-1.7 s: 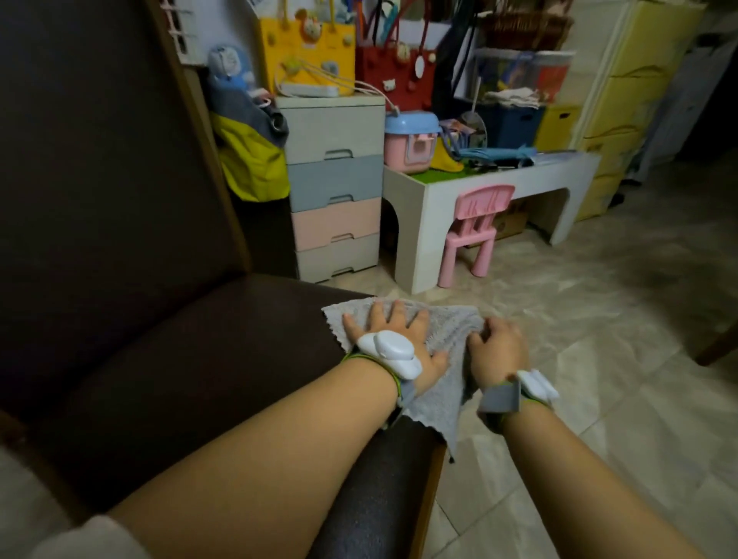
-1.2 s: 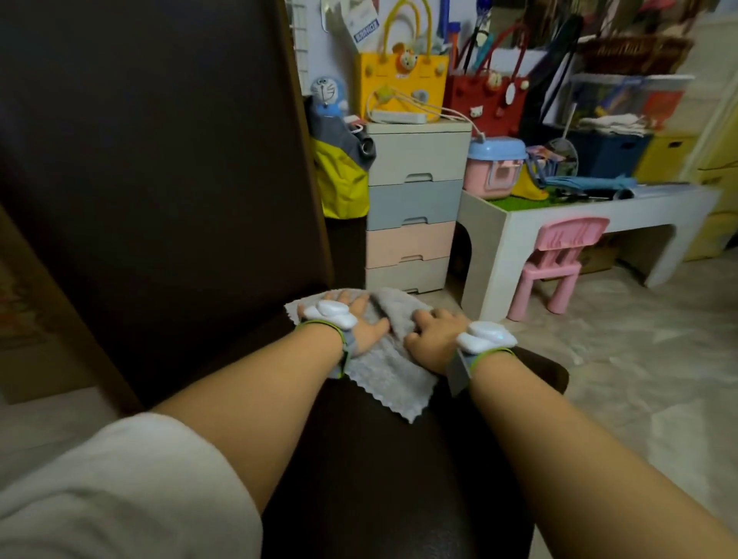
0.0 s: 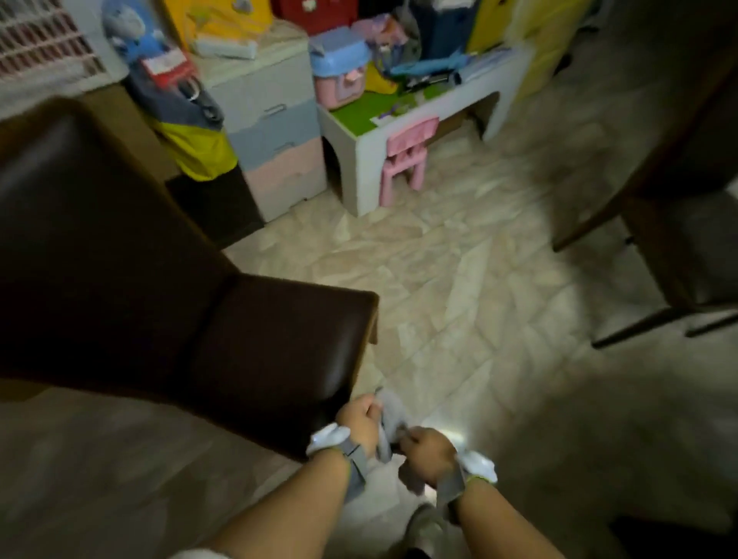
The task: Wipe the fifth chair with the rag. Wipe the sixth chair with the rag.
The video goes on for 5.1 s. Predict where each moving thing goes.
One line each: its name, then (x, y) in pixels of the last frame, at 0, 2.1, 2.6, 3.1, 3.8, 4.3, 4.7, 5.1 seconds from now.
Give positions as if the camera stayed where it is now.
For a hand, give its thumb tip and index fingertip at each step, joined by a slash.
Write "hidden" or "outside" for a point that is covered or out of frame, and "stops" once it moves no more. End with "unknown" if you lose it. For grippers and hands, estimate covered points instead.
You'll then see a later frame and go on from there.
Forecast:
light grey rag: (393, 429) (730, 243) (711, 234) (701, 215) (706, 204) (708, 205) (698, 212) (710, 203)
right hand: (396, 438)/(392, 450) outside (694, 234)/(702, 233) (688, 210)/(696, 203) (679, 191)/(679, 189) (706, 198)/(719, 193) (699, 189)/(714, 189) (690, 192)/(698, 185)

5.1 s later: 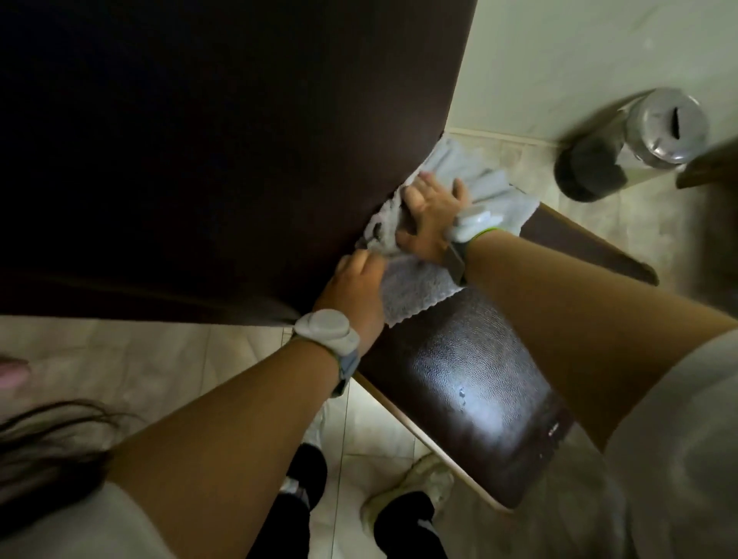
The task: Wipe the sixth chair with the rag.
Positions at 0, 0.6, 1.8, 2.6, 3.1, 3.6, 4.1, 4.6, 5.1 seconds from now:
light grey rag: (441, 231) (399, 274) (516, 401) (567, 285) (468, 226) (564, 263) (569, 310) (496, 429) (521, 430)
left hand: (369, 288)/(383, 269) (331, 330)/(334, 340) (522, 443)/(546, 407) (598, 256)/(594, 230) (475, 176)/(461, 155) (578, 261)/(588, 221) (555, 358)/(580, 299) (491, 489)/(534, 438) (491, 481)/(572, 425)
right hand: (396, 231)/(403, 183) (338, 344)/(322, 302) (524, 442)/(556, 435) (617, 243)/(617, 249) (484, 171)/(484, 171) (590, 246)/(603, 231) (560, 335)/(612, 313) (475, 488)/(539, 468) (500, 480)/(575, 427)

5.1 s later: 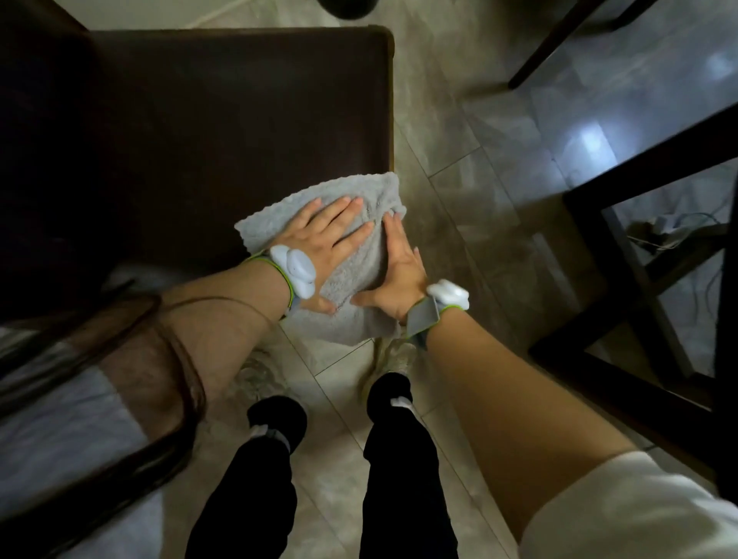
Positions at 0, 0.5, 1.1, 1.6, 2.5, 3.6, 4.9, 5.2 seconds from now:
light grey rag: (338, 248) (329, 257) (297, 249) (175, 217) (163, 248) (259, 225) (328, 82) (310, 83)
left hand: (341, 305)/(367, 214) (349, 312)/(371, 233) (294, 310)/(284, 227) (156, 295)/(112, 262) (126, 332)/(124, 330) (255, 264)/(234, 222) (229, 123)/(229, 103) (201, 167)/(213, 134)
right hand: (348, 299)/(387, 215) (364, 277)/(391, 249) (312, 314)/(307, 239) (146, 302)/(98, 239) (108, 323)/(117, 303) (246, 240)/(239, 200) (349, 60)/(347, 38) (295, 110)/(281, 62)

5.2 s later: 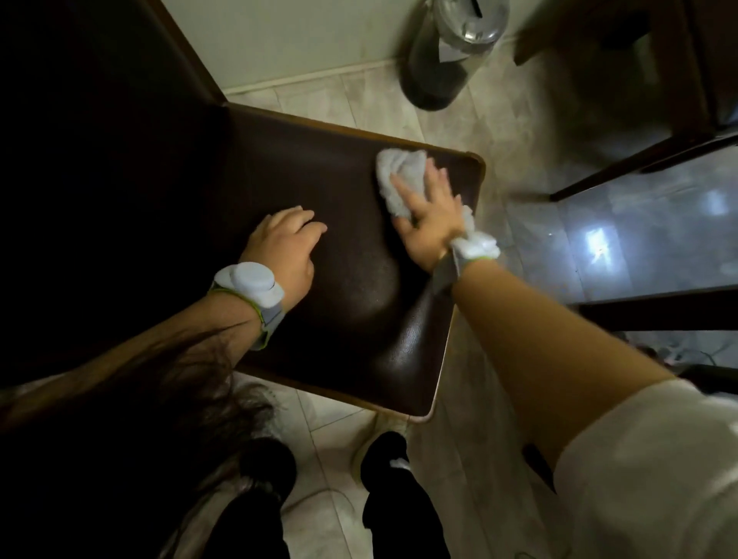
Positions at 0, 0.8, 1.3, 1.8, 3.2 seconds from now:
light grey rag: (415, 198) (297, 197) (247, 176) (437, 163) (431, 238)
left hand: (302, 249)/(319, 221) (240, 241)/(239, 209) (261, 266)/(230, 217) (350, 266)/(363, 230) (261, 308)/(279, 268)
right hand: (396, 217)/(394, 175) (299, 219)/(262, 188) (233, 202)/(212, 173) (437, 178)/(424, 142) (411, 218)/(438, 199)

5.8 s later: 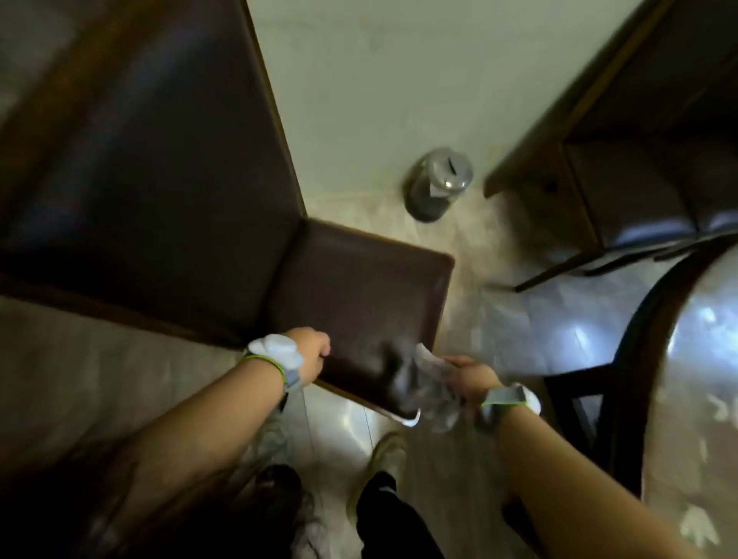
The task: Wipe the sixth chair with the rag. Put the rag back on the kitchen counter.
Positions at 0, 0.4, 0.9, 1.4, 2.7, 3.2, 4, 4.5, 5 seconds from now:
light grey rag: (431, 386) (227, 115) hidden hidden hidden hidden hidden outside outside
left hand: (320, 354)/(328, 348) outside unknown
right hand: (424, 370)/(419, 352) (264, 48)/(200, 21) unknown

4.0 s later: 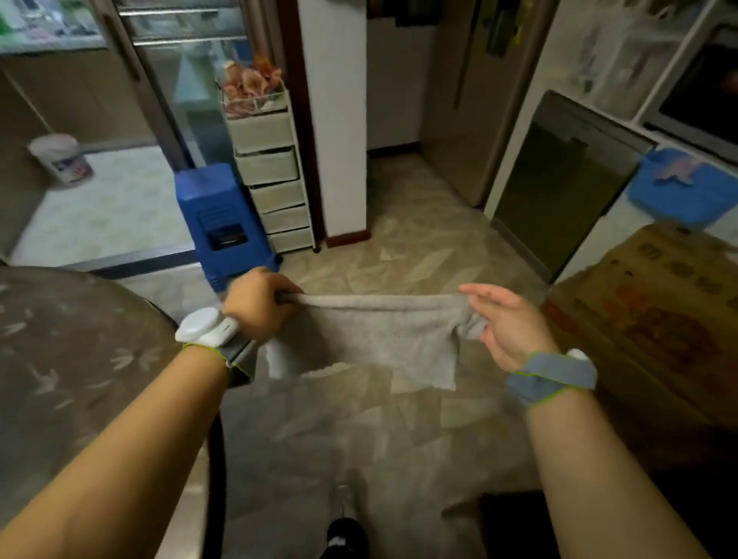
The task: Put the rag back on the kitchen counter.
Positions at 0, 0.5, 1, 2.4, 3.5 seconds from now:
light grey rag: (375, 334) (286, 168) (218, 114) outside outside
left hand: (291, 298)/(303, 289) (224, 150)/(227, 161) (184, 98)/(194, 108) outside outside
right hand: (465, 301)/(458, 290) (335, 158)/(336, 160) (218, 87)/(220, 97) outside outside

